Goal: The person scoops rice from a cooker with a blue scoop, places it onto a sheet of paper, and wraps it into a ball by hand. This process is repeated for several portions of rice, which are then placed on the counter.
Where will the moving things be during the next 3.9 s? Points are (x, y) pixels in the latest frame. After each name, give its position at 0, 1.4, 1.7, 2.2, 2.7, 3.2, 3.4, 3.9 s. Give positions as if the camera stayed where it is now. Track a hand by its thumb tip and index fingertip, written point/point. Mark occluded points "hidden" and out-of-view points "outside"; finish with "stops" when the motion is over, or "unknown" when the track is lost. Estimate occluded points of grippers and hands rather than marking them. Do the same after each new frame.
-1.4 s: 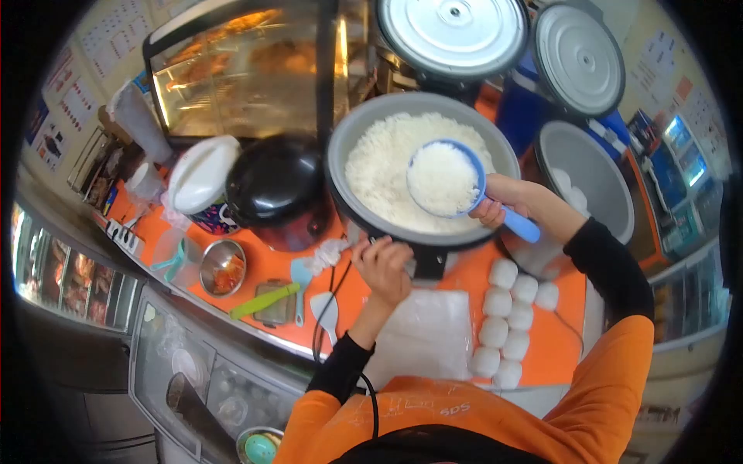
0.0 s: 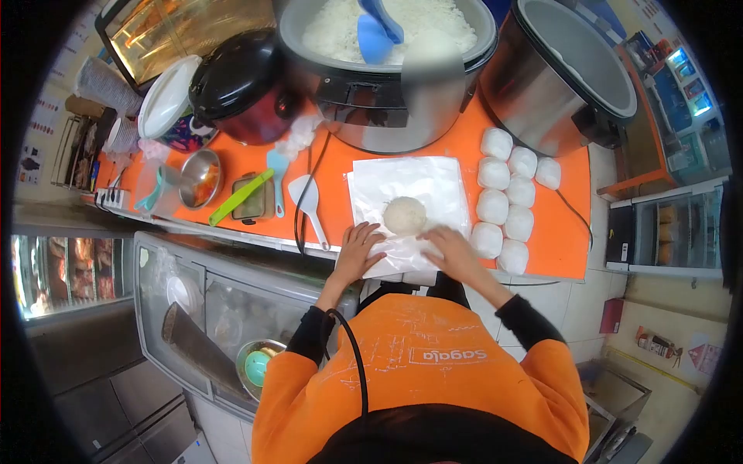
white wrapping paper sheet: (407, 211) (406, 208) (408, 205) (404, 203) (391, 199) stops
left hand: (385, 255)/(383, 238) (368, 214)/(364, 215) (356, 220)/(348, 216) (368, 239)/(357, 230) (370, 246)/(360, 235) (368, 203)/(368, 191) (360, 199)/(355, 188) (374, 241)/(369, 223)
right hand: (429, 250)/(426, 238) (444, 212)/(445, 209) (444, 216)/(446, 204) (417, 220)/(423, 197) (420, 223)/(421, 204) (421, 183)/(416, 166) (422, 180)/(420, 173) (386, 206)/(382, 210)

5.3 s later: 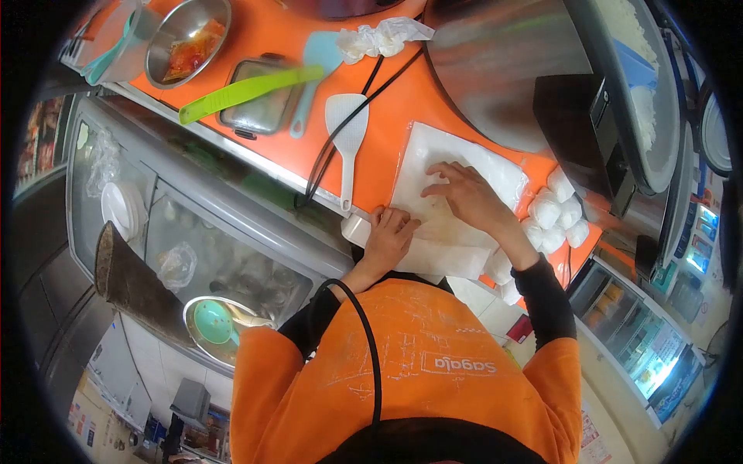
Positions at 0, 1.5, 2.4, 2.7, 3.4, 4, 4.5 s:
white wrapping paper sheet: (450, 200) (457, 209) (459, 208) (462, 206) (468, 215) (457, 206) (468, 234)
left hand: (408, 232)/(418, 223) (410, 233)/(419, 223) (409, 231)/(412, 223) (412, 215)/(409, 211) (409, 219)/(404, 215) (416, 184)/(417, 175) (455, 203)/(482, 197)
right hand: (452, 195)/(439, 199) (437, 200)/(435, 199) (471, 212)/(470, 207) (505, 333)/(502, 332) (481, 222)/(490, 210) (495, 196)/(504, 177) (496, 229)/(497, 227)

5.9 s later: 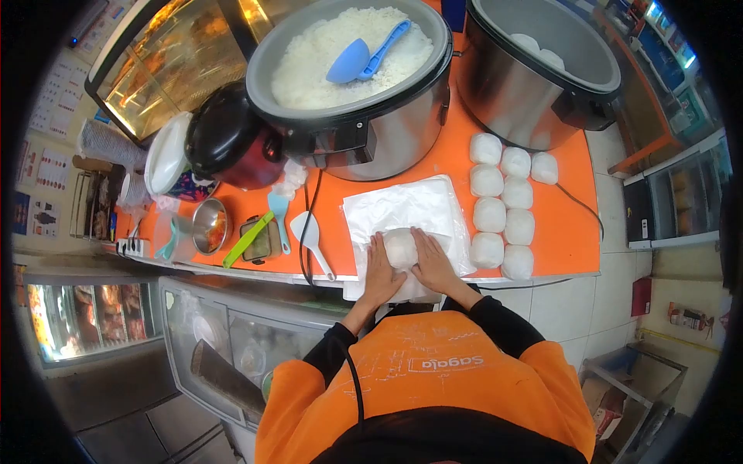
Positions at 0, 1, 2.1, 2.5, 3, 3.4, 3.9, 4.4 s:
blue plastic scoop: (361, 60) (361, 60) (368, 31) (400, 72) (344, 70) (361, 99) (375, 95) (435, 211)
white rice ball: (401, 248) (544, 197) stops
white rice ball: hidden hidden hidden hidden hidden hidden (356, 99) (408, 204)
left hand: (401, 268)/(380, 235) (459, 234)/(435, 193) (309, 143)/(304, 125) (310, 143)/(310, 128) (315, 142)/(318, 130) (314, 144)/(317, 130) (316, 147)/(313, 132) (399, 272)/(367, 240)
right hand: (415, 265)/(414, 233) (537, 200)/(557, 185) (355, 18)/(358, 19) (370, 53)/(403, 55) (325, 40)/(344, 38) (329, 70)/(360, 73) (363, 79)/(382, 77) (433, 190)/(427, 208)

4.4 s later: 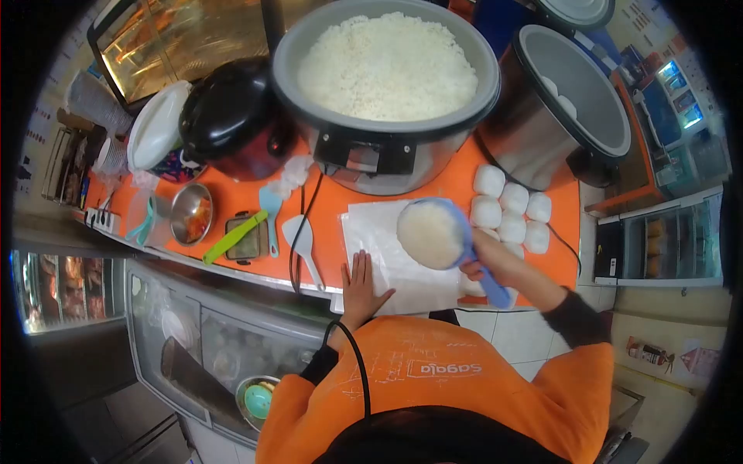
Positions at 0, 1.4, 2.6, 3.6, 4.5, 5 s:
blue plastic scoop: (447, 241) (369, 89) stops
white rice ball: (430, 234) (403, 250) (403, 250) (403, 250) (399, 253) (398, 254)
white wrapping paper sheet: (395, 258) (394, 249) (403, 243) (402, 245) (400, 253) (398, 254)
left hand: (393, 291)/(365, 256) (372, 297)/(376, 289) (356, 262)/(344, 258) (354, 240)/(356, 230) (372, 273)/(374, 258) (377, 259)/(380, 245)
right hand: (459, 226)/(450, 242) (419, 293)/(417, 284) (437, 244)/(437, 233) (417, 211)/(406, 201) (428, 267)/(425, 255) (420, 253)/(412, 238)

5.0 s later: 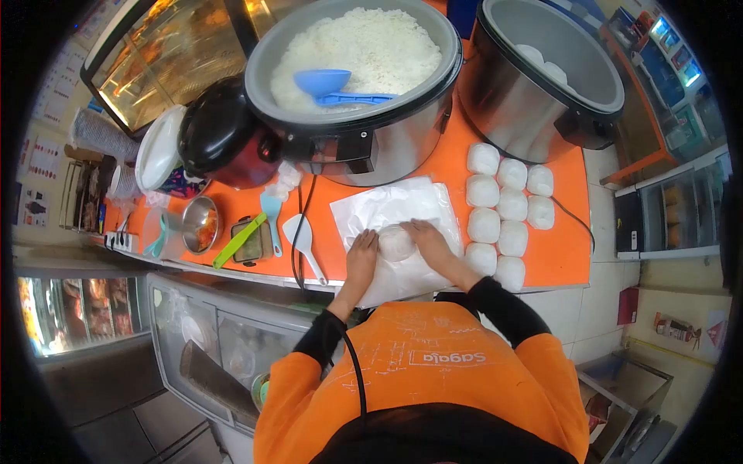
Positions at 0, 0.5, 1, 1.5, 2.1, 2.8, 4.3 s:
blue plastic scoop: (331, 87) (331, 87) (331, 87) (331, 87) (319, 77) (365, 43) (371, 113)
white rice ball: (395, 242) (399, 242) (508, 238) (536, 245) stops
left hand: (375, 250)/(376, 235) (412, 253)/(383, 230) (510, 261)/(501, 211) (416, 242)/(397, 206) (318, 152)/(318, 133) (324, 153)/(329, 140) (327, 155)/(337, 145)
right hand: (415, 239)/(406, 224) (410, 264)/(413, 227) (509, 239)/(518, 221) (543, 230)/(566, 217) (344, 94)/(328, 87) (352, 26)/(383, 31) (355, 76)/(385, 83)

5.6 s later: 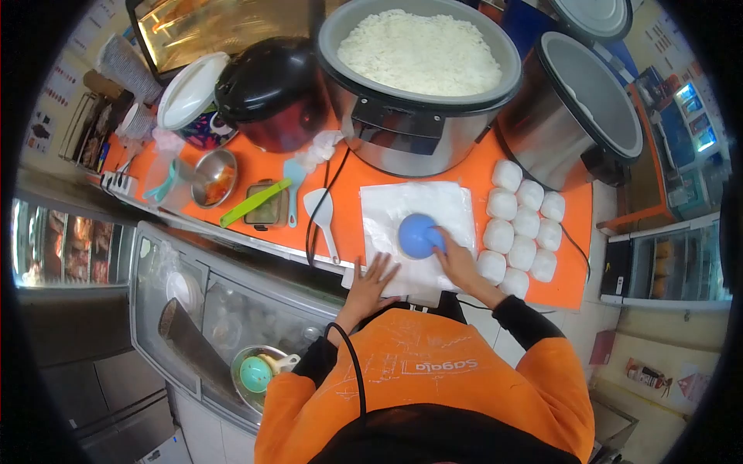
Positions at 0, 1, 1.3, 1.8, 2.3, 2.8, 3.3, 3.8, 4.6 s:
blue plastic scoop: (423, 237) (445, 80) stops
white wrapping paper sheet: (416, 232) (419, 234) (419, 233) (418, 228) (417, 228) (414, 228) (418, 241) (416, 242) (413, 248)
left hand: (396, 297)/(396, 264) (401, 280)/(396, 277) (398, 274)/(395, 273) (382, 237)/(378, 238) (387, 247)/(375, 244) (381, 214)/(382, 209) (395, 230)/(408, 217) (390, 260)/(395, 248) (396, 255)/(393, 233)
right hand: (433, 250)/(436, 227) (438, 281)/(443, 275) (431, 280)/(437, 271) (450, 240)/(453, 238) (432, 240)/(441, 218) (434, 204)/(433, 180) (445, 230)/(444, 226) (443, 261)/(443, 251) (435, 258)/(435, 235)

